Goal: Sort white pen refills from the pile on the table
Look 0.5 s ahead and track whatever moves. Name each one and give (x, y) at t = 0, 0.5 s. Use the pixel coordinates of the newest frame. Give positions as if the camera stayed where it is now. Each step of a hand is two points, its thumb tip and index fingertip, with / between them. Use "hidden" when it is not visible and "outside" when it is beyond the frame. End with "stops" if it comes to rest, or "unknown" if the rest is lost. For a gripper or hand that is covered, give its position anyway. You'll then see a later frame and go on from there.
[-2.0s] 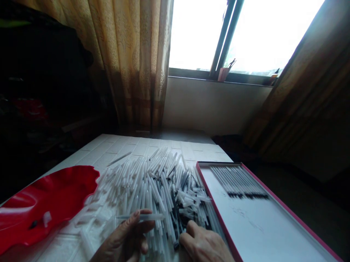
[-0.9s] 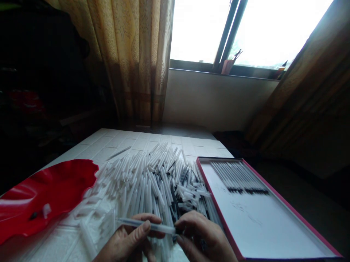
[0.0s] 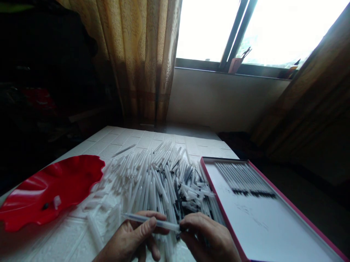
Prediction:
left hand: (159, 217)/(164, 221) (160, 224)/(165, 224)
right hand: (183, 230)/(179, 230) (184, 226)/(183, 244)

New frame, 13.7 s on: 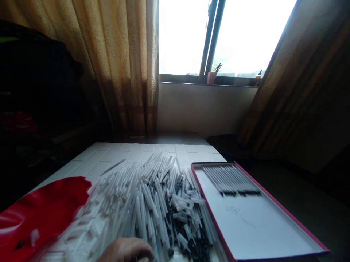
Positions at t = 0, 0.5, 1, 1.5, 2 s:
translucent white pen barrel: hidden hidden hidden (146, 235) (148, 228)

